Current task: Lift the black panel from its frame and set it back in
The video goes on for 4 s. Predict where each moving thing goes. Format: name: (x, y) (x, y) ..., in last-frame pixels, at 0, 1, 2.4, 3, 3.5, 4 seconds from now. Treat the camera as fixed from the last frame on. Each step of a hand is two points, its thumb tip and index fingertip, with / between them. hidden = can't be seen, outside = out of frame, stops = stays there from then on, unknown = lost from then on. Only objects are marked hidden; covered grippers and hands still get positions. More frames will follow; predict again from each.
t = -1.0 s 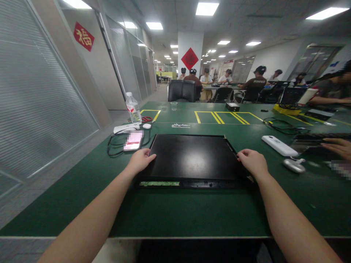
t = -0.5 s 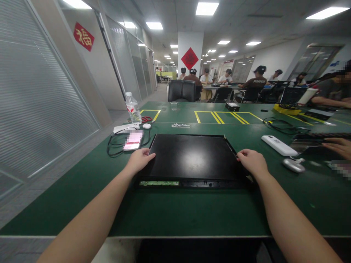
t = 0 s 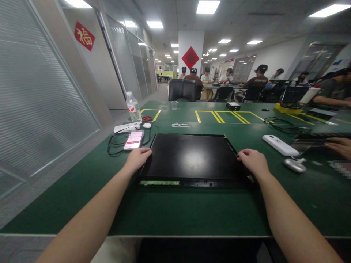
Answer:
left hand: (151, 152)/(153, 152) (152, 155)/(152, 156) (150, 156)/(145, 159) (146, 158)/(145, 162) (145, 154)/(143, 158) (150, 150)/(144, 152)

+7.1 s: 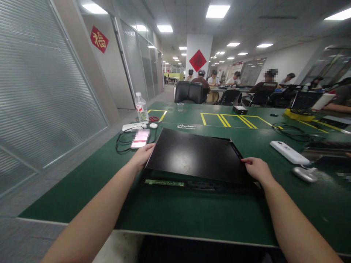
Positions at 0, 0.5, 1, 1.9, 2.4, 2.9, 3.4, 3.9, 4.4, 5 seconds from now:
black flat panel: (197, 153) (197, 153) (196, 151) (203, 144) (219, 144) (271, 142) (271, 144) (270, 146) stops
left hand: (163, 146)/(160, 147) (160, 149)/(160, 146) (162, 147)/(161, 141) (153, 142)/(156, 139) (160, 144)/(158, 143) (161, 152)/(161, 149) (162, 153)/(163, 151) (154, 156)/(156, 151) (152, 158)/(157, 153) (149, 158)/(157, 153)
right hand: (247, 165)/(241, 162) (247, 165)/(241, 162) (243, 161)/(240, 160) (258, 146)/(244, 149) (265, 151)/(259, 146) (277, 155)/(293, 155) unknown

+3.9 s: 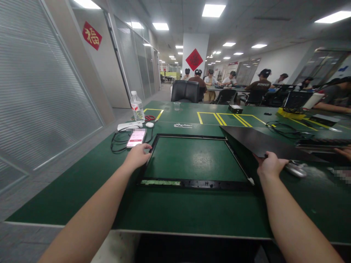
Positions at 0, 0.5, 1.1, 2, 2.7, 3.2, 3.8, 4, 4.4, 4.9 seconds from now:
black flat panel: (263, 143) (263, 144) (261, 144) (236, 135) (198, 143) (188, 144) (187, 145) (186, 146) (189, 149) (191, 151)
left hand: (151, 155)/(153, 150) (149, 157)/(153, 152) (145, 157)/(153, 152) (152, 149)/(153, 146) (150, 143)/(156, 137) (145, 140)/(151, 130) (144, 141)/(150, 132) (144, 141)/(149, 133) (148, 145)/(151, 138) (152, 147)/(154, 140)
right hand: (264, 152)/(281, 153) (263, 155)/(279, 155) (263, 154)/(279, 155) (262, 150)/(266, 143) (250, 152)/(243, 141) (244, 152)/(236, 148) (240, 154)/(239, 146) (240, 153)/(239, 146) (241, 152)/(241, 149) (243, 151)/(243, 149)

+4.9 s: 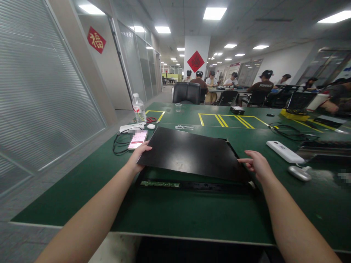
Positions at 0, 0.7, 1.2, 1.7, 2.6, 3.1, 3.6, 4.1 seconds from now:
right hand: (245, 153)/(245, 152) (244, 154)/(243, 154) (241, 155)/(240, 156) (239, 156)/(238, 157) (239, 157)/(239, 159) stops

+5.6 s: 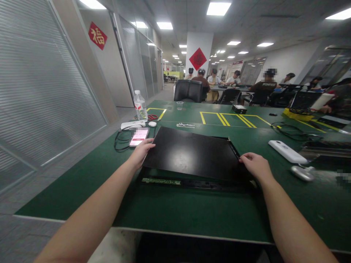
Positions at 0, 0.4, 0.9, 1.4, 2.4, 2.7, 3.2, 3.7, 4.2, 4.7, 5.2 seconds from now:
left hand: (156, 146)/(157, 140) (158, 149)/(155, 144) (160, 155)/(158, 151) (160, 157)/(156, 151) (158, 154)/(156, 148) (153, 154)/(151, 150) (150, 155)/(147, 159) (148, 151)/(147, 153) (153, 145)/(149, 143) (156, 146)/(149, 144) (157, 145)/(154, 142)

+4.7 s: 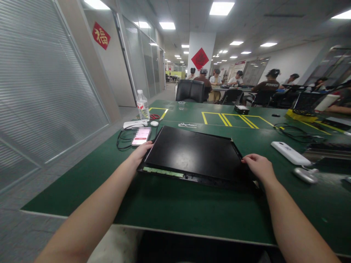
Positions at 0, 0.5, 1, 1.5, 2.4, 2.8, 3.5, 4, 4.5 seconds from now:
black flat panel: (197, 152) (197, 151) (197, 151) (198, 150) (197, 144) (199, 142) (208, 146) (226, 147) (266, 140)
left hand: (158, 146)/(151, 143) (159, 144)/(156, 142) (162, 143)/(159, 142) (160, 141)/(160, 139) (160, 144)/(162, 132) (157, 143)/(159, 130) (152, 140)/(159, 133) (161, 141)/(164, 143) (156, 139)/(163, 143)
right hand: (245, 158)/(243, 161) (245, 159)/(243, 161) (245, 158)/(243, 161) (244, 159)/(243, 161) (251, 155)/(248, 156) (248, 153)/(247, 155) (262, 149)/(251, 150) (275, 151)/(268, 146) (276, 152)/(288, 153)

